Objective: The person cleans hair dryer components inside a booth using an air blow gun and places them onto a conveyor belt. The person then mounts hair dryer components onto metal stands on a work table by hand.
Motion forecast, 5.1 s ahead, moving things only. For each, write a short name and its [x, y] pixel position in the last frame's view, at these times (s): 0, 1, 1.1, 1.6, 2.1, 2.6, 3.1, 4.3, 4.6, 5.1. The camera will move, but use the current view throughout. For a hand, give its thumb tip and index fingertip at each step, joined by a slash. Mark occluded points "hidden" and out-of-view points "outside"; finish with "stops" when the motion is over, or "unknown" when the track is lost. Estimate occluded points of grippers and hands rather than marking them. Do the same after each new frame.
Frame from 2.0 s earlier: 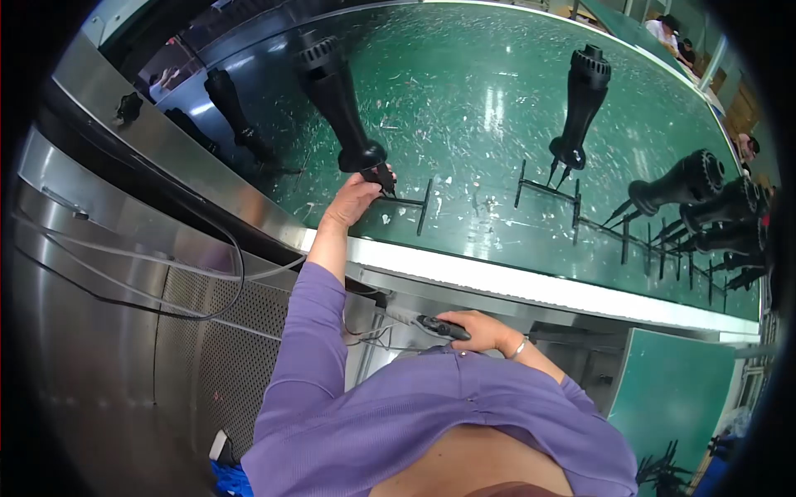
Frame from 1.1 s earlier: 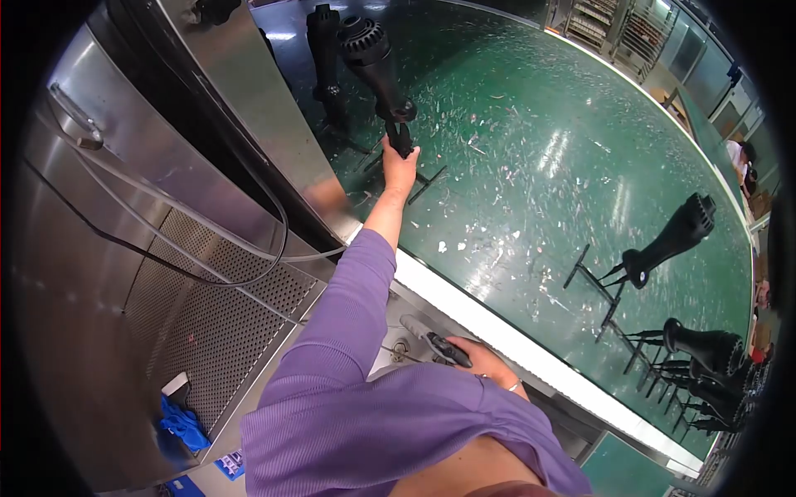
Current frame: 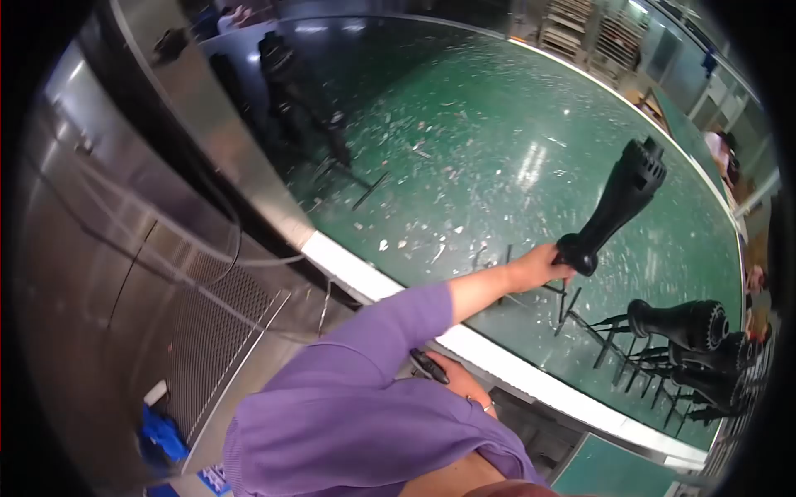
air blow gun with brush tip: [428, 365] [141, 353] [135, 356] [125, 337] [211, 351] [344, 372] [392, 359] [416, 374] [330, 337] [147, 356]
black hair dryer housing on stand: [614, 207] [124, 303] [118, 302] [132, 317] [118, 339] [349, 146] [382, 136] [374, 118] stops
black hair dryer housing on stand: [678, 323] [678, 323] [678, 323] [678, 323] [678, 323] [678, 323] [678, 323] [431, 242] [112, 350] [105, 324]
left hand: [572, 276]/[576, 268] [157, 330]/[150, 330] [150, 335]/[137, 334] [153, 351]/[137, 347] [156, 356]/[157, 352] [367, 225]/[376, 217] [402, 212]/[391, 200] [437, 329]/[446, 321] [197, 363]/[203, 344] [156, 341]/[152, 336]
right hand: [428, 386]/[426, 353] [153, 361]/[135, 338] [150, 367]/[131, 346] [134, 348]/[128, 329] [221, 366]/[217, 345] [354, 396]/[348, 367] [402, 381]/[395, 351] [416, 394]/[415, 365] [337, 370]/[329, 336] [163, 368]/[144, 347]

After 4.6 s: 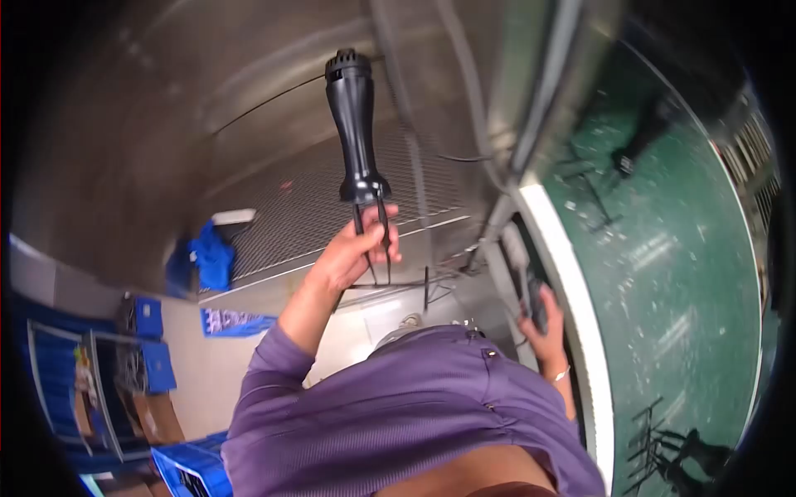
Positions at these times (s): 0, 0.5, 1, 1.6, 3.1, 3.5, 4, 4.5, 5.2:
air blow gun with brush tip: [531, 291] [286, 178] [308, 106] [458, 288] [476, 421] [466, 430] [442, 421] [459, 426] [464, 458]
black hair dryer housing on stand: [354, 127] [254, 115] [262, 131] [455, 87] hidden hidden hidden hidden [633, 123]
bunch of black metal stands: hidden hidden hidden hidden [570, 408] [550, 390] [516, 358] outside outside
left hand: [382, 227]/[396, 211] [282, 170]/[277, 162] [257, 184]/[249, 174] [513, 198]/[516, 199] [550, 408]/[565, 406] [567, 409]/[576, 403] [482, 354]/[484, 349] outside outside
right hand: [515, 325]/[528, 288] [303, 204]/[294, 166] [308, 128]/[323, 109] [447, 312]/[466, 287] [467, 417]/[472, 423] [462, 426]/[466, 428] [445, 417]/[445, 419] [442, 424]/[452, 423] [446, 457]/[454, 453]

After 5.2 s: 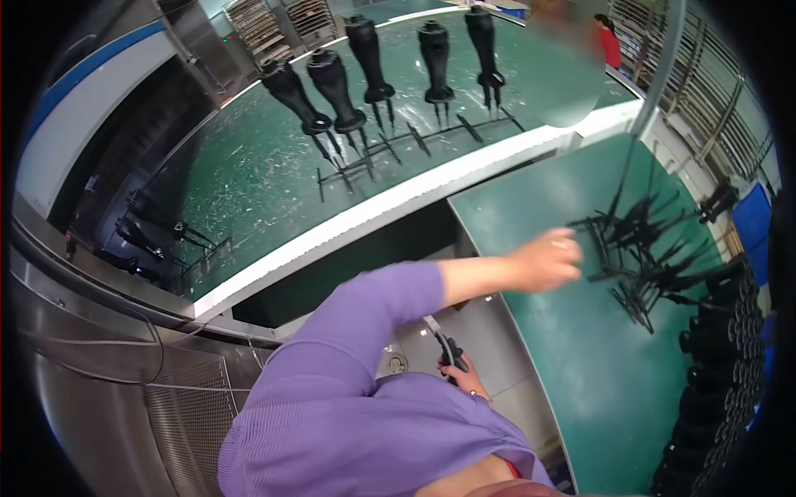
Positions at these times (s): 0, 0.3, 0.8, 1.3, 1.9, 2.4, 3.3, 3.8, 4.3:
air blow gun with brush tip: [448, 349] [418, 335] [382, 320] [402, 321] [348, 326] [187, 462] [154, 451] [255, 377] [292, 312]
black hair dryer housing on stand: [294, 97] [294, 97] [264, 108] [223, 139] [132, 357] [155, 476] [169, 475] [135, 406] [170, 193]
left hand: [561, 279]/[569, 278] [332, 153]/[307, 146] [302, 146]/[304, 142] [273, 161]/[270, 158] [216, 376]/[215, 366] [201, 477]/[200, 471] outside [188, 392]/[189, 382] [209, 214]/[214, 208]
right hand: [444, 370]/[444, 361] [413, 357]/[415, 349] [379, 341]/[381, 330] [404, 341]/[404, 331] [365, 351]/[351, 328] [191, 457]/[169, 447] [160, 451]/[153, 441] [263, 388]/[258, 374] [304, 322]/[295, 307]

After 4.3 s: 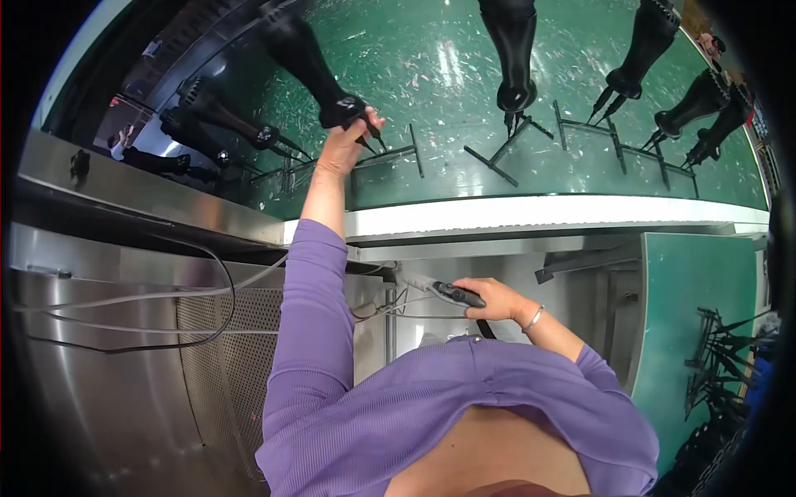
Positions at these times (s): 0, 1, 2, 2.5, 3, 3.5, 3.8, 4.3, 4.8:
air blow gun with brush tip: [451, 292] [462, 294] [218, 434] [232, 449] [219, 440] [247, 412] [322, 374] [436, 314] [462, 287]
black hair dryer housing on stand: [311, 71] [254, 102] stops
black hair dryer housing on stand: [512, 47] [347, 137] [195, 427] [185, 425] [199, 420] [192, 428] [181, 426] [372, 50] [379, 62]
left hand: [363, 119]/[369, 110] [437, 240]/[447, 240] [237, 422]/[239, 410] [221, 432]/[215, 439] [243, 435]/[230, 437] [233, 439]/[233, 438] [237, 405]/[235, 392] [421, 121]/[430, 113] [404, 132]/[399, 127]
right hand: [468, 313]/[455, 286] [474, 314]/[460, 285] [230, 429]/[210, 427] [247, 444]/[222, 444] [233, 441]/[215, 430] [255, 414]/[243, 404] [338, 385]/[322, 367] [455, 331]/[437, 304] [478, 308]/[459, 279]

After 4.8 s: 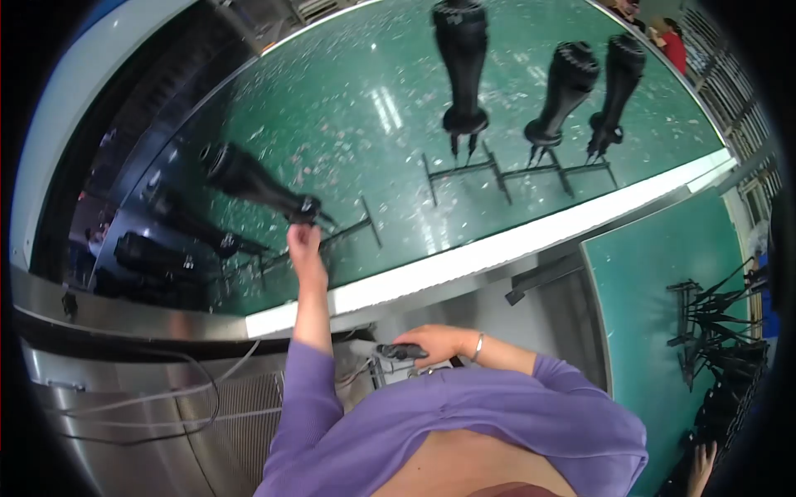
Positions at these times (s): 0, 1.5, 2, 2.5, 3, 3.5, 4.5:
air blow gun with brush tip: [399, 350] outside outside outside [236, 477] [346, 418] [435, 342]
black hair dryer housing on stand: [261, 186] [223, 223] stops
black hair dryer housing on stand: [463, 68] outside outside [217, 494] outside [167, 405] [309, 154]
left hand: [313, 228]/[309, 223] outside/[258, 489] [247, 491]/[242, 487] outside outside [264, 392]/[252, 377] [491, 202]/[466, 176]
right hand: [418, 365]/[396, 343] outside outside outside [251, 481]/[235, 470] [365, 428]/[345, 412] [449, 358]/[429, 336]

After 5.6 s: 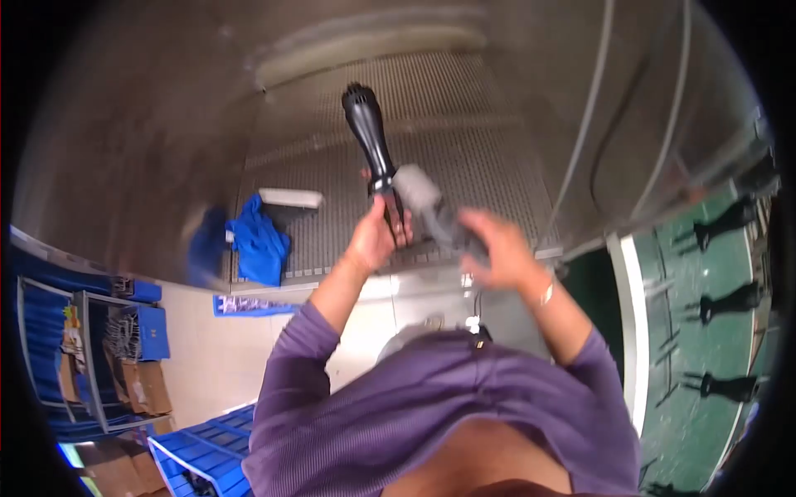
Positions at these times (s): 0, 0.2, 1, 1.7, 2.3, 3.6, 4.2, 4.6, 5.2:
air blow gun with brush tip: [444, 222] [434, 187] [361, 146] [460, 223] [574, 406] [586, 447] [502, 249] [488, 212] [494, 230]
black hair dryer housing on stand: [369, 137] [344, 108] [356, 121] [309, 133] [725, 374] [714, 415] stops
black hair dryer housing on stand: outside outside outside outside outside hidden [499, 182] [422, 162] [422, 117]
left hand: [375, 196]/[399, 200] [358, 169]/[365, 167] [335, 178]/[324, 157] [349, 189]/[356, 176] [676, 427]/[680, 425] [641, 475]/[660, 456] [434, 255]/[425, 220] [403, 244]/[391, 218] [395, 211]/[413, 197]
right hand: [465, 261]/[463, 217] [446, 224]/[447, 181] [377, 176]/[378, 145] [471, 258]/[473, 223] [560, 421]/[581, 401] [576, 453]/[596, 435] [506, 296]/[516, 250] [496, 249]/[500, 206] [519, 271]/[507, 225]

